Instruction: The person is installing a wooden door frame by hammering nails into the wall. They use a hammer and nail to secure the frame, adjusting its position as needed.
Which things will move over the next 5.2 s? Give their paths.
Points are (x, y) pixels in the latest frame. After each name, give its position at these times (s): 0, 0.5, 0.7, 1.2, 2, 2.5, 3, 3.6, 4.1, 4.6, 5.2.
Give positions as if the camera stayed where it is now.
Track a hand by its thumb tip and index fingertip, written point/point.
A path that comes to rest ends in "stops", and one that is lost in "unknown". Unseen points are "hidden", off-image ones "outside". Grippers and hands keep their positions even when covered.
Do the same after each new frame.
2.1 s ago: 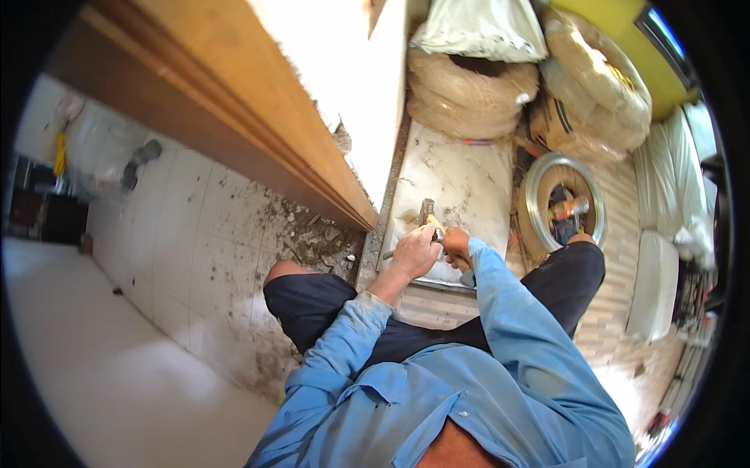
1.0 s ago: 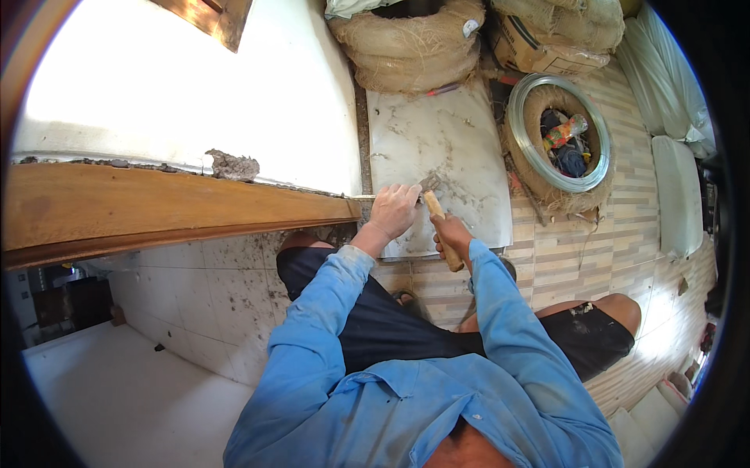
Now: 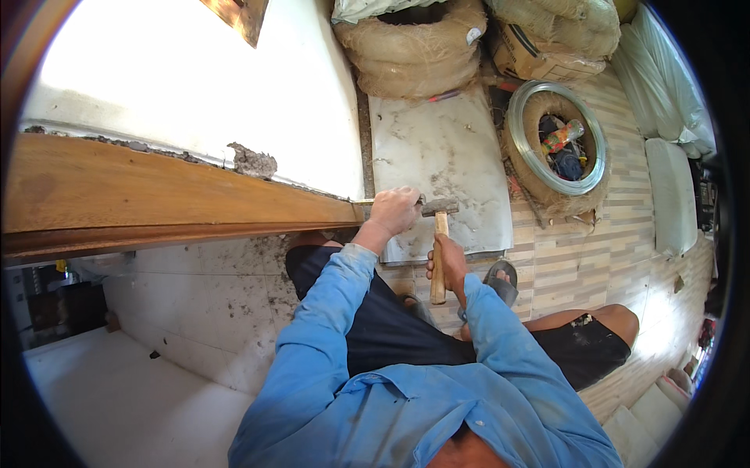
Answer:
wooden-handled hammer: (441, 238) (456, 231) (440, 223) (446, 232) (461, 224) (442, 229) (437, 231) (437, 231) (453, 228) stops
left hand: (419, 204)/(412, 200) (420, 203)/(411, 201) (417, 205)/(410, 201) (417, 200)/(410, 196) (414, 198)/(407, 193) (411, 195)/(405, 193) (408, 197)/(403, 191) (413, 198)/(401, 195) (419, 202)/(401, 203) (414, 210)/(399, 212) (416, 198)/(399, 204)
right hand: (437, 234)/(433, 244) (465, 222)/(446, 239) (448, 217)/(433, 236) (452, 227)/(435, 242) (470, 216)/(452, 233) (448, 220)/(435, 240) (440, 221)/(426, 238) (441, 225)/(431, 241) (451, 222)/(445, 235) (448, 219)/(445, 233) (443, 220)/(442, 233)

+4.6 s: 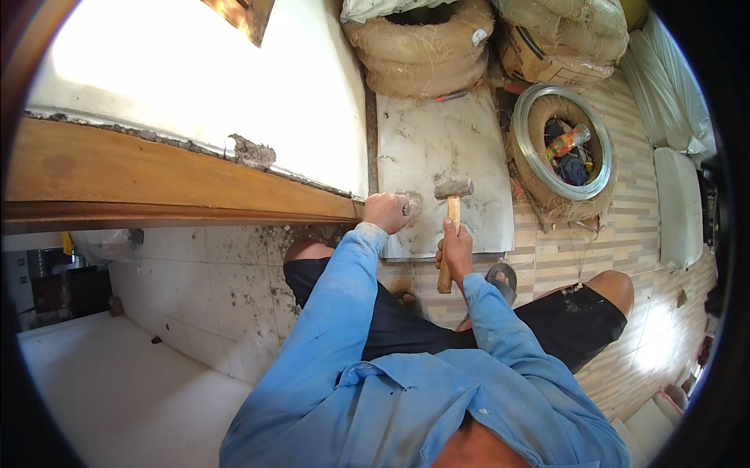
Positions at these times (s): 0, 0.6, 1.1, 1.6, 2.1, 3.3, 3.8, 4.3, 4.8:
wooden-handled hammer: (452, 225) (451, 222) (450, 220) (451, 222) (455, 225) (443, 218) (439, 224) (435, 223) (443, 225)
metal chisel: (387, 206) (388, 199) (381, 189) (388, 204) (396, 202) (391, 197) stops
left hand: (416, 208)/(401, 209) (419, 196)/(402, 201) (415, 182)/(399, 189) (420, 191)/(400, 195) (436, 200)/(420, 201) (422, 191)/(407, 192) (417, 195)/(404, 194) stops
right hand: (448, 218)/(445, 232) (444, 219)/(443, 232) (443, 220)/(442, 232) (443, 221)/(442, 233) (445, 224)/(446, 234) (445, 213)/(433, 230) stops

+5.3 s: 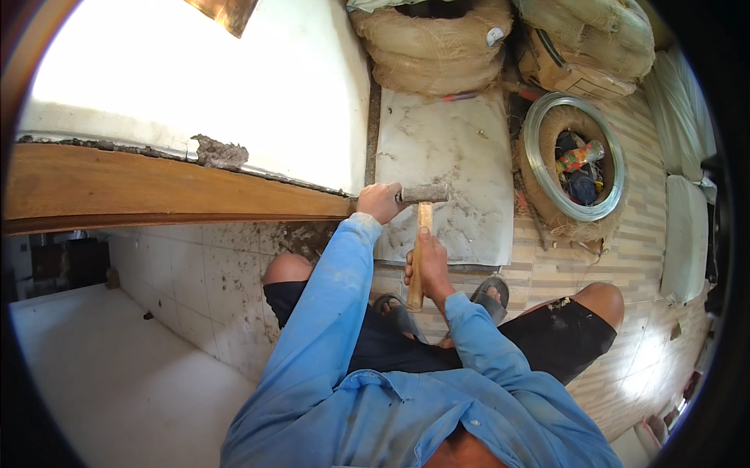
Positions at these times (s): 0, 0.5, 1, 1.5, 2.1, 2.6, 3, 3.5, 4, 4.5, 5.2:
wooden-handled hammer: (422, 233) (452, 187) stops
metal chisel: (379, 198) (377, 198) (379, 199) (377, 205) (367, 220) (373, 213) (378, 204) (374, 210) (366, 224) (381, 202) (362, 202)
left hand: (407, 201)/(396, 195) (275, 242)/(251, 233) (265, 190)/(178, 205) (265, 194)/(181, 196) (253, 210)/(202, 205) (263, 212)/(213, 206) (274, 210)/(199, 214) (269, 207)/(213, 209) (266, 219)/(233, 216) (260, 229)/(229, 226) (286, 208)/(244, 205)
right hand: (434, 227)/(421, 239) (443, 198)/(456, 200) (368, 194)/(381, 194) (369, 204)/(382, 207) (365, 215)/(372, 222) (370, 212)/(379, 217) (373, 208)/(386, 211) (369, 210)/(382, 214) (373, 225)/(380, 232) (390, 205)/(397, 201) (362, 199)/(373, 199)

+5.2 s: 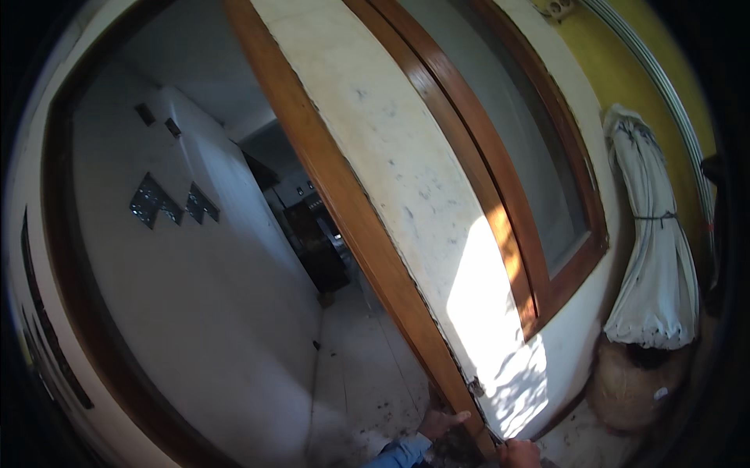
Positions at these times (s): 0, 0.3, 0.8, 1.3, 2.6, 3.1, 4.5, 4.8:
metal chisel: (502, 446) (505, 426) outside hidden (416, 338) (423, 341) (306, 133) (295, 126)
left hand: (469, 414)/(454, 391) (470, 400)/(455, 375) outside/(494, 454) (447, 440)/(448, 435) (439, 342)/(407, 317) (439, 347)/(420, 320) (305, 121)/(321, 135) (289, 114)/(307, 121)
right hand: (501, 444)/(506, 449) (508, 430)/(511, 429) outside (525, 439)/(524, 440) (520, 448)/(523, 445) (526, 443)/(539, 433) outside outside

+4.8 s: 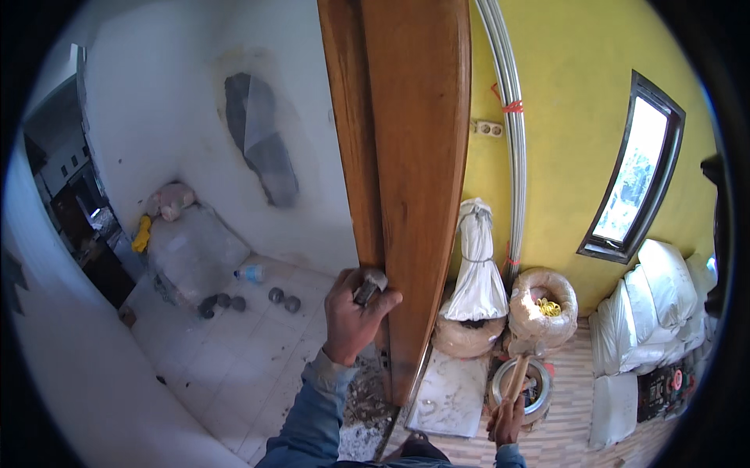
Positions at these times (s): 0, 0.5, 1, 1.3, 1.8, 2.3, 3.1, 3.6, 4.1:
wooden-handled hammer: (516, 384) (594, 317) hidden hidden hidden hidden hidden hidden hidden
metal chisel: (369, 288) (371, 298) (390, 322) (393, 327) (404, 335) (404, 335) (420, 346) (415, 349) (402, 347)
left hand: (399, 295)/(379, 281) (396, 309)/(380, 279) (403, 331)/(406, 281) (407, 333)/(410, 286) (416, 345)/(417, 294) (416, 343)/(418, 295) (426, 355)/(436, 305) (422, 359)/(433, 304) (412, 355)/(422, 304)
right hand: (507, 397)/(505, 400) (574, 356)/(573, 332) unknown

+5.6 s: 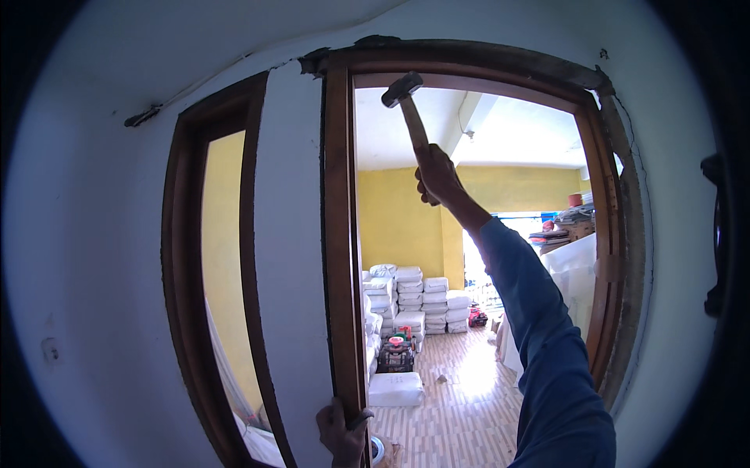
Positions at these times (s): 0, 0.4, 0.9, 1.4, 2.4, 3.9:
wooden-handled hammer: (416, 129) (388, 113) (381, 53) (402, 114) (374, 72) (464, 224)
metal chisel: (361, 418) (362, 418) (364, 421) (364, 419) (368, 418) (321, 424)
left hand: (373, 416)/(337, 401) (375, 416)/(338, 401) (374, 414)/(338, 403) (369, 413)/(340, 401) (376, 415)/(344, 400) (326, 420)/(299, 404)
right hand: (416, 141)/(418, 161) (384, 120)/(386, 141) (376, 73)/(391, 77) (401, 123)/(399, 140) (372, 98)/(386, 106) (470, 248)/(453, 260)

